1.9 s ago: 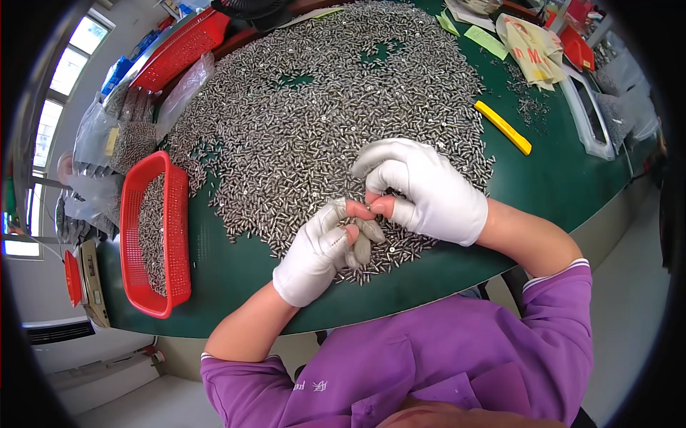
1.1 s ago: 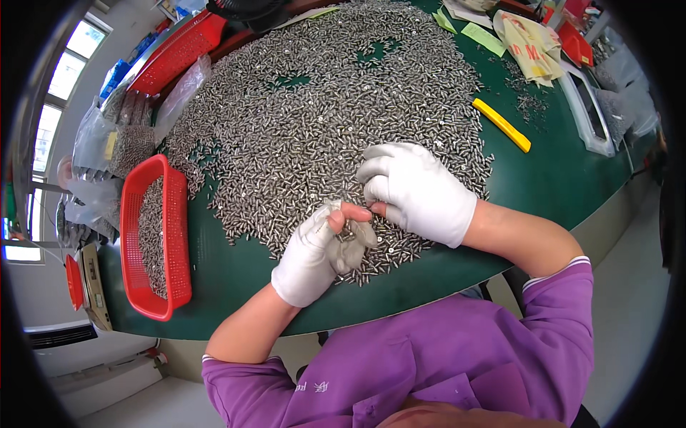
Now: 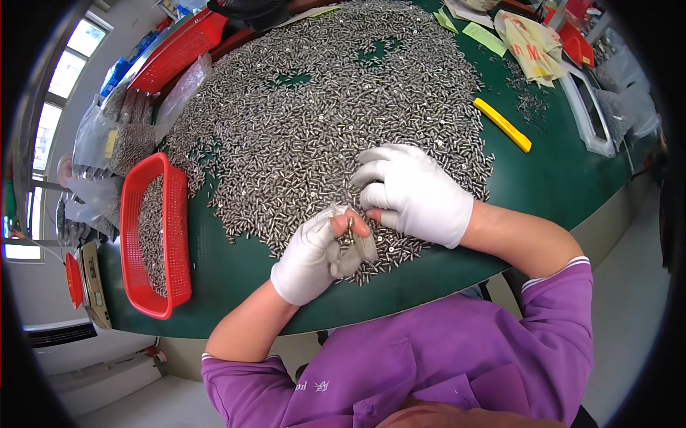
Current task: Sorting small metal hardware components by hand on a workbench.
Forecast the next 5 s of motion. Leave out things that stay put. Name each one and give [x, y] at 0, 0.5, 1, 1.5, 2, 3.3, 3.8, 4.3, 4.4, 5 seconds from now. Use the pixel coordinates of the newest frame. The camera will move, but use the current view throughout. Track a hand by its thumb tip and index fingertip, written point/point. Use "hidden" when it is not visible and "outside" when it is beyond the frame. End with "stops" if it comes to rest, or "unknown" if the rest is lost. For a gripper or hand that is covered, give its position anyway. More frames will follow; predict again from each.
handful of small metal pins: [349, 228] [332, 226] [360, 226] [346, 228] [348, 226] [353, 227] [349, 221] [350, 226] [347, 227] [364, 223]
left hand: [340, 211]/[361, 229] [322, 197]/[338, 211] [359, 221]/[365, 229] [338, 203]/[360, 216] [362, 224]/[366, 216] [350, 212]/[365, 220] [360, 219]/[362, 216] [341, 208]/[364, 217] [338, 206]/[361, 215] [359, 224]/[366, 221]
right hand: [373, 215]/[374, 202] [372, 212]/[369, 201] [368, 236]/[371, 211] [377, 217]/[373, 205] [367, 222]/[359, 215] [378, 208]/[372, 193] [366, 218]/[362, 207] [383, 206]/[379, 192] [380, 204]/[378, 192] [369, 230]/[367, 211]

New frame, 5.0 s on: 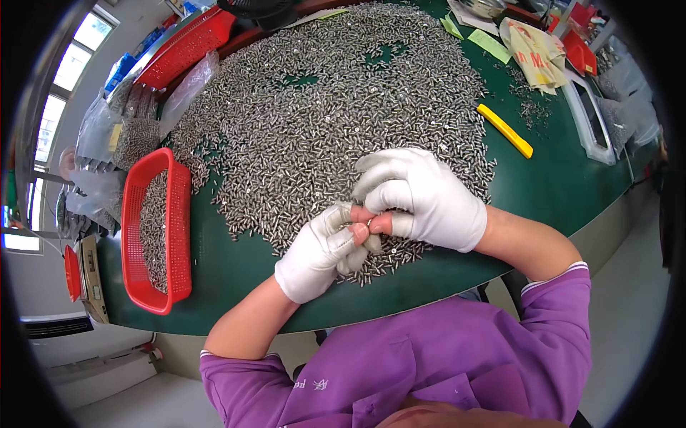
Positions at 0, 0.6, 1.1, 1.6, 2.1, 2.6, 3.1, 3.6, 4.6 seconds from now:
handful of small metal pins: [368, 224] [366, 228] [365, 232] [353, 224] [351, 223] [342, 223] [344, 219] [346, 227] [349, 225]
left hand: [363, 224]/[370, 222] [365, 225]/[366, 223] [370, 230]/[370, 223] [347, 209]/[359, 223] [343, 208]/[362, 221] [334, 198]/[350, 210] [332, 201]/[355, 216] [339, 204]/[361, 212] [344, 207]/[361, 220]
right hand: [373, 231]/[372, 212] [374, 229]/[375, 213] [372, 234]/[370, 224] [380, 213]/[378, 203] [382, 208]/[381, 197] [389, 204]/[383, 193] [384, 202]/[383, 193] [376, 201]/[379, 189] [397, 182]/[396, 173]

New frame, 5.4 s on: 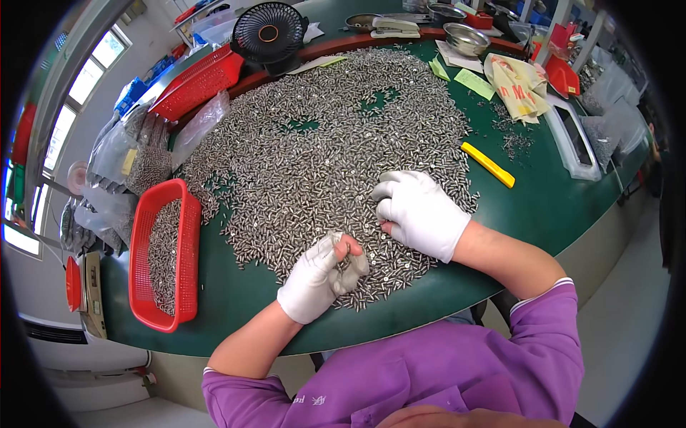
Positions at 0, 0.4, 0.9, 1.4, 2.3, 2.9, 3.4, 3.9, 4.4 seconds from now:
handful of small metal pins: [346, 255] [347, 260] [359, 259] [348, 269] [346, 265] [361, 263] [360, 265] [350, 267] [355, 263]
left hand: [345, 239]/[355, 250] [346, 242]/[355, 250] [359, 257]/[368, 259] [349, 252]/[362, 260] [341, 244]/[355, 255] [354, 255]/[365, 259] [366, 264]/[371, 262] [345, 250]/[356, 266] [359, 260]/[370, 260]
right hand: [387, 228]/[388, 220] [380, 227]/[381, 217] [370, 263]/[371, 242] [384, 239]/[380, 218] [391, 230]/[393, 225] [376, 252]/[374, 238] [373, 271]/[368, 256] [387, 238]/[392, 228] [374, 250]/[375, 233]

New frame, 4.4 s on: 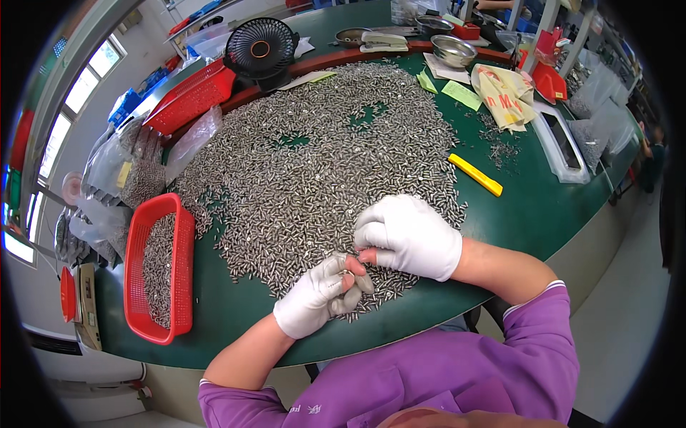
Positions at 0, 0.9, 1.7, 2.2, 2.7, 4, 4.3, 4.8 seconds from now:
left hand: [349, 271]/[360, 271] [337, 264]/[353, 270] [337, 260]/[350, 267] [349, 274]/[360, 273] [331, 263]/[342, 276] [331, 262]/[344, 275] [336, 264]/[347, 275] [344, 274]/[350, 269]
right hand: [364, 261]/[364, 245] [373, 257]/[366, 238] [371, 254]/[373, 244] [360, 280]/[358, 259] [373, 258]/[363, 243] [370, 260]/[364, 245] [367, 254]/[371, 245] [355, 283]/[350, 265]

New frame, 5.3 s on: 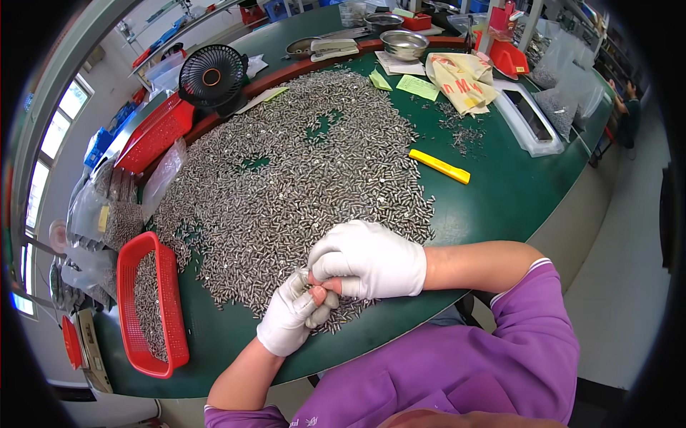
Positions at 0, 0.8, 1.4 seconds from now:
left hand: [320, 287]/[327, 285] [314, 284]/[329, 279] [299, 268]/[316, 269]
right hand: [327, 290]/[324, 275] [329, 277]/[329, 260] [325, 270]/[306, 252]

